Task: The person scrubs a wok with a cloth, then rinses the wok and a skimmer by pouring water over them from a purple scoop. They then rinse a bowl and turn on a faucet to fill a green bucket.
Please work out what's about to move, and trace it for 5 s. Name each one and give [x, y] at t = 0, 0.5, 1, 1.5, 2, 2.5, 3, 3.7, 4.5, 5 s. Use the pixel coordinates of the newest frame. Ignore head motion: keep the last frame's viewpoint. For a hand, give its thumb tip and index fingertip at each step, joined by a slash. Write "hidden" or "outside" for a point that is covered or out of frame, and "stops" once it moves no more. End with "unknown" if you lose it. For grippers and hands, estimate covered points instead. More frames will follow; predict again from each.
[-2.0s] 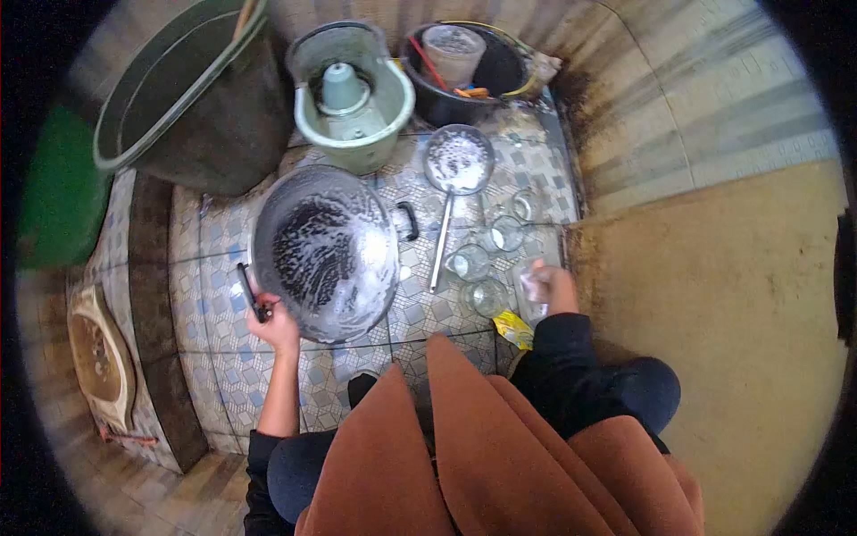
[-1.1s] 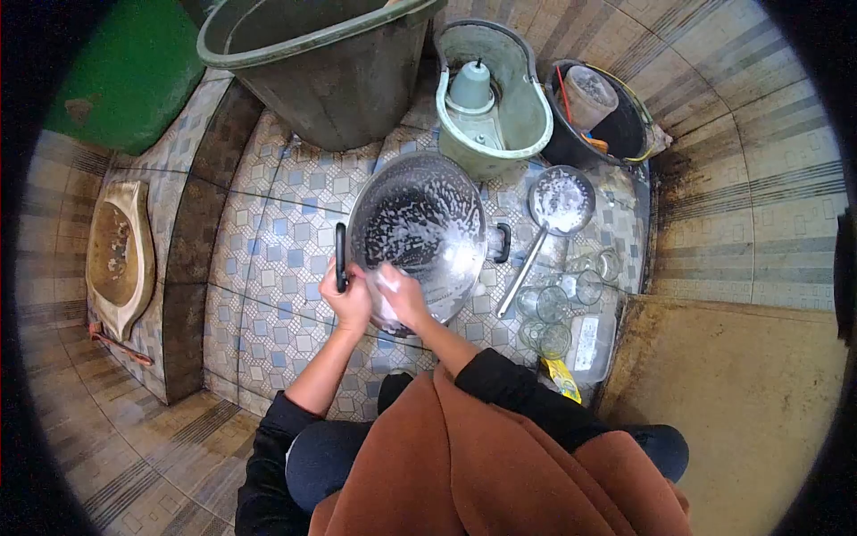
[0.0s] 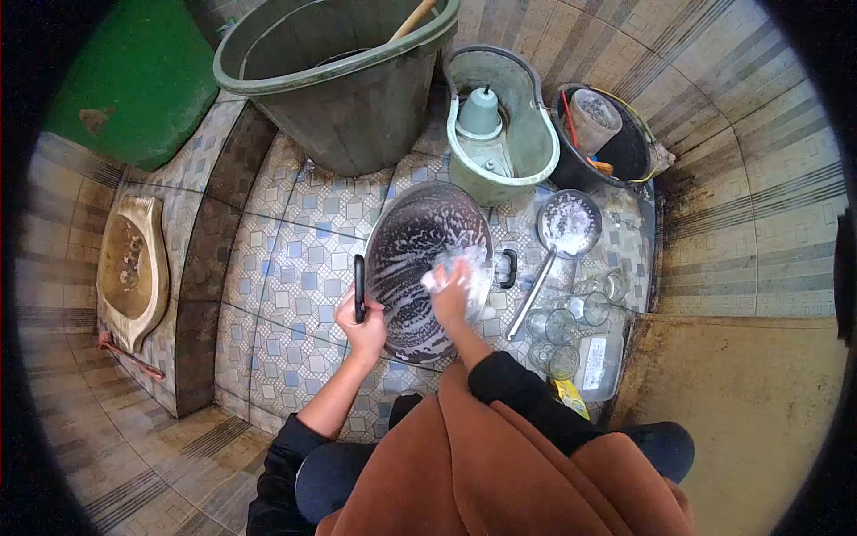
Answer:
soapy pinkish cloth: [442, 277] [406, 298] [421, 269] [389, 303] [472, 237] [426, 298] [412, 294] [388, 253] [390, 308] [452, 296]
left hand: [372, 307]/[373, 310] [369, 301]/[373, 301] [366, 302]/[368, 303] [367, 303]/[369, 307] [375, 307]/[374, 309] [378, 302]/[379, 292] [378, 300]/[378, 298] [380, 301]/[364, 258] [366, 299]/[354, 270] [372, 253]/[347, 227]
right hand: [430, 277]/[453, 256] [412, 303]/[409, 282] [416, 278]/[426, 254] [390, 322]/[382, 284] [451, 256]/[440, 236] [413, 296]/[426, 264] [402, 286]/[418, 254] [378, 245]/[378, 235] [384, 321]/[388, 291] [455, 324]/[433, 295]

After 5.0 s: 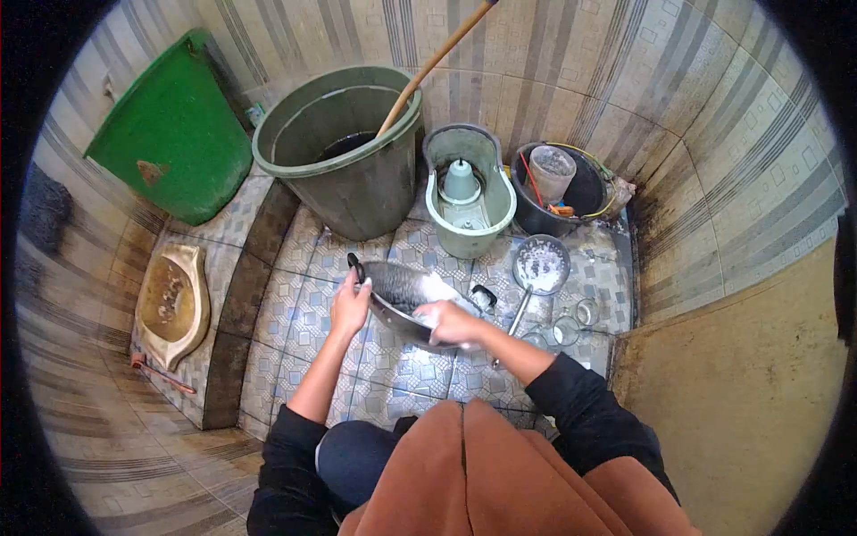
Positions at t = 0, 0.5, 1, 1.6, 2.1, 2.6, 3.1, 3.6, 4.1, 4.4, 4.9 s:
metal wok with black handles: [419, 303] [439, 308] [416, 351] [470, 336] [418, 328] [466, 313] [470, 305] [463, 285] [415, 264] [413, 243] [429, 251]
soapy pinkish cloth: [428, 319] [489, 279] [501, 245] [478, 244] [436, 304] [462, 279] [478, 265] [476, 267] [458, 325] [472, 297] hidden
left hand: [370, 290]/[352, 273] [372, 277]/[372, 283] [357, 279]/[364, 303] [415, 269]/[430, 308] [341, 257]/[366, 280] [443, 263]/[425, 223] [448, 258]/[415, 216] [431, 244]/[397, 204] [344, 251]/[308, 217] [291, 249]/[317, 228] [307, 267]/[335, 238]
right hand: [431, 340]/[414, 319] [490, 310]/[474, 287] [503, 231]/[505, 205] [459, 247]/[471, 222] [416, 305]/[426, 280] [445, 268]/[454, 258] [449, 273]/[462, 256] [442, 289]/[459, 259] [425, 343]/[442, 326] [483, 267]/[482, 267] [503, 242]/[480, 241]

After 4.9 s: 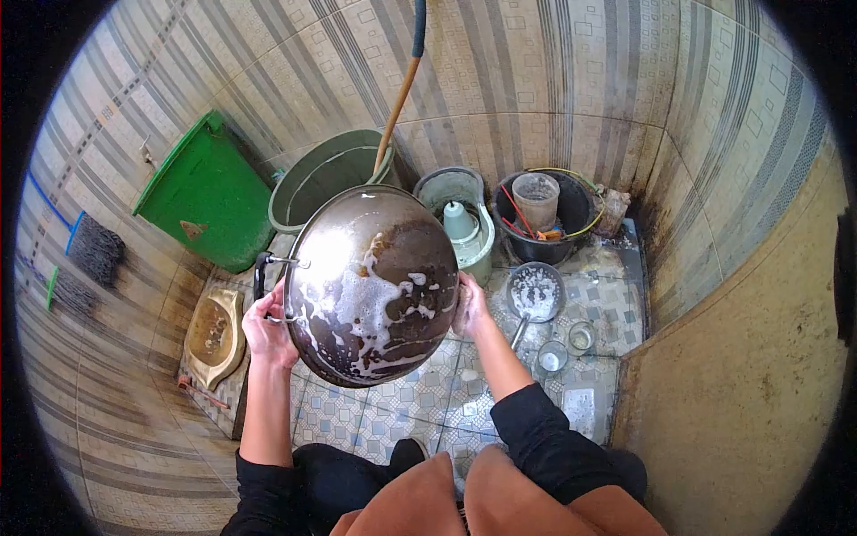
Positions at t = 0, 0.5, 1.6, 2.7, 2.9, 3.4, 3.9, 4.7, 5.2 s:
metal wok with black handles: [372, 285] [378, 285] [382, 288] [397, 286] [404, 281] [399, 289] [406, 287] [408, 328] [409, 347]
soapy pinkish cloth: hidden hidden hidden hidden hidden hidden hidden [448, 269] [425, 279]
left hand: [266, 296]/[286, 278] [265, 298]/[280, 281] [266, 300]/[285, 283] [275, 303]/[291, 287] [269, 299]/[292, 281] [271, 307]/[278, 303] [286, 306]/[302, 292] [343, 327]/[364, 306] [383, 328]/[394, 305]
right hand: [462, 272]/[443, 274] [465, 274]/[444, 278] [466, 277]/[443, 281] [473, 274]/[448, 276] [490, 270]/[464, 270] [479, 273]/[454, 273] [482, 273]/[457, 272] [436, 251]/[443, 248] [388, 284]/[402, 276]

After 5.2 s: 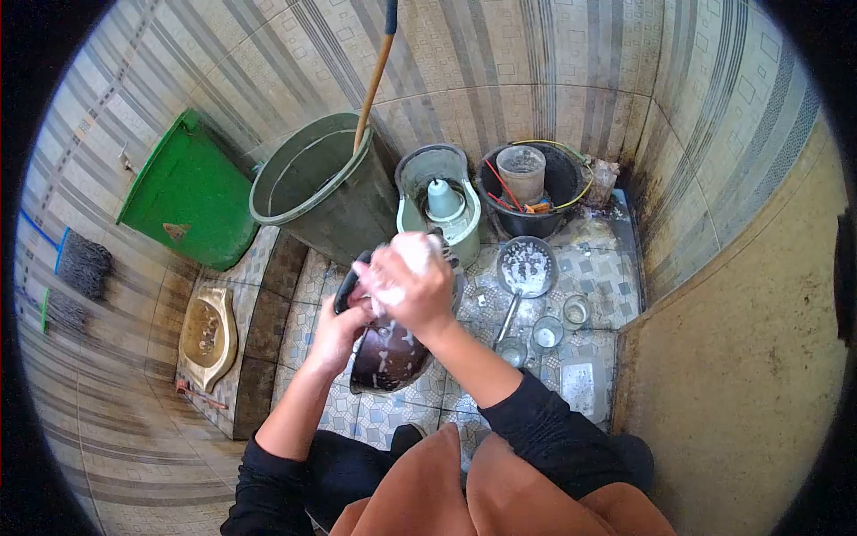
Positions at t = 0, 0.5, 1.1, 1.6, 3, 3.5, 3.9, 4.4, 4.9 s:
metal wok with black handles: [395, 332] [406, 289] [420, 291] [391, 326] [424, 322] [434, 319] [435, 318] [431, 323] [429, 322]
soapy pinkish cloth: [406, 259] [484, 242] [545, 297] [583, 334] [573, 373] [573, 385] [576, 370] [576, 376] [574, 381]
left hand: [367, 314]/[377, 289] [310, 321]/[321, 270] [404, 335]/[401, 310] [353, 315]/[360, 302] [371, 321]/[387, 313] [372, 319]/[384, 315] [369, 318]/[380, 312] [371, 322]/[373, 315] [364, 323]/[371, 312]
right hand: [367, 267]/[381, 258] [476, 220]/[475, 220] [446, 291]/[428, 290] [568, 339]/[581, 340] [573, 370]/[581, 367] [570, 382]/[575, 384] [572, 371]/[581, 367] [574, 365]/[571, 381] [565, 369]/[568, 378]

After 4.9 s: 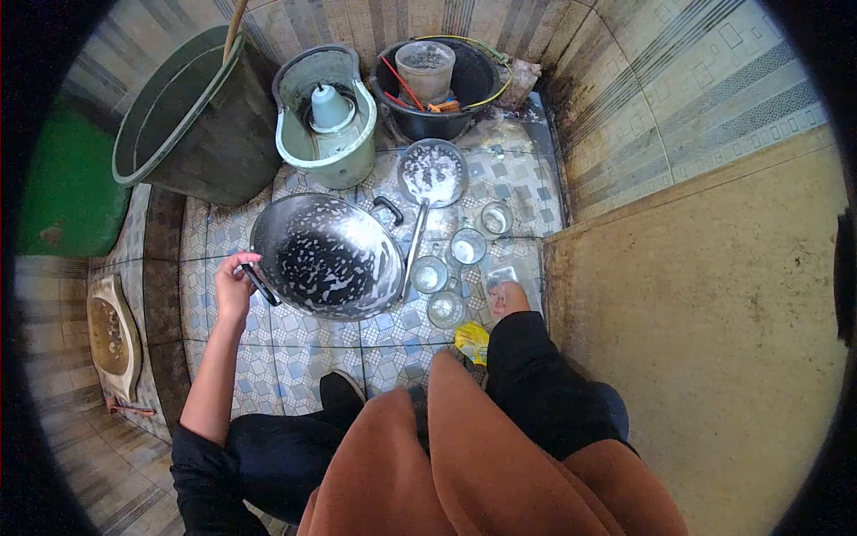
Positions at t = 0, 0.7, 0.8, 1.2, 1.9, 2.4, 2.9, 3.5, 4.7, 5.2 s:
soapy pinkish cloth: [499, 295] [518, 232] [498, 219] [344, 284] [278, 264] [271, 260] [272, 268] [296, 270] [293, 276] [348, 245]
left hand: [253, 275]/[258, 259] [260, 266]/[253, 261] [262, 265]/[254, 261] [246, 269]/[269, 268] [275, 297]/[259, 268] [269, 293]/[237, 256] [269, 291]/[235, 254] [264, 286]/[255, 271] [276, 293]/[251, 250] [277, 292]/[250, 248]
right hand: [488, 283]/[492, 292] [509, 250]/[518, 254] [483, 227]/[494, 217] [339, 300]/[344, 269] [288, 287]/[282, 253] [277, 276]/[278, 253] [274, 276]/[277, 266] [295, 300]/[307, 265] [307, 315]/[299, 274] [346, 268]/[353, 245]

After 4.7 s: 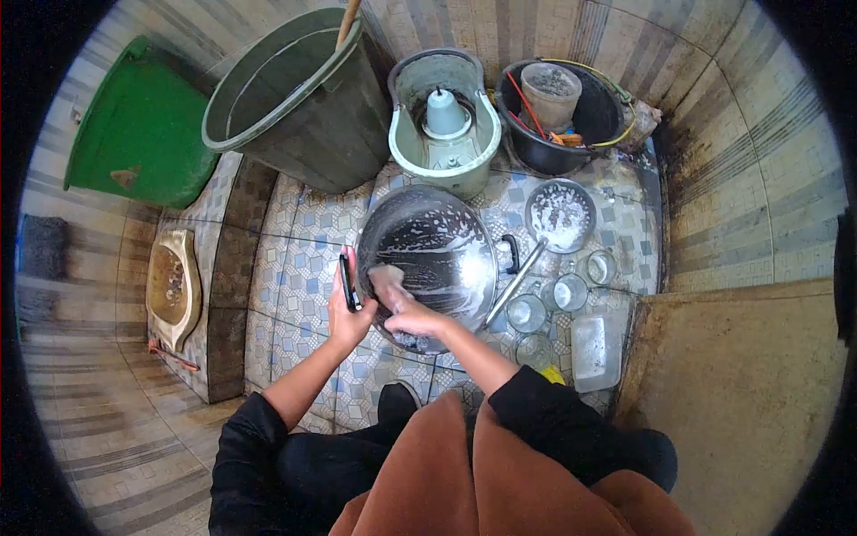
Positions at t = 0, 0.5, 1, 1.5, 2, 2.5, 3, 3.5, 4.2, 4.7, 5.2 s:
soapy pinkish cloth: [386, 283] [449, 263] [422, 292] [428, 282] [392, 246] [389, 242] [424, 278] [424, 312] [626, 338] [582, 339] [582, 339]
left hand: [366, 299]/[349, 250] [368, 299]/[349, 248] [365, 296]/[347, 247] [368, 294]/[351, 245] [372, 292]/[360, 244] [376, 294]/[373, 257] [375, 296]/[365, 251] [367, 290]/[357, 247] [347, 278]/[348, 275] [322, 250]/[306, 231] [230, 118]/[223, 110]
right hand: [392, 327]/[392, 282] [441, 285]/[453, 263] [411, 295]/[425, 267] [418, 291]/[433, 261] [389, 243]/[385, 239] [371, 244]/[385, 218] [410, 283]/[423, 267] [415, 323]/[420, 301] [613, 343]/[618, 349] [543, 207]/[565, 176] [297, 75]/[298, 68]

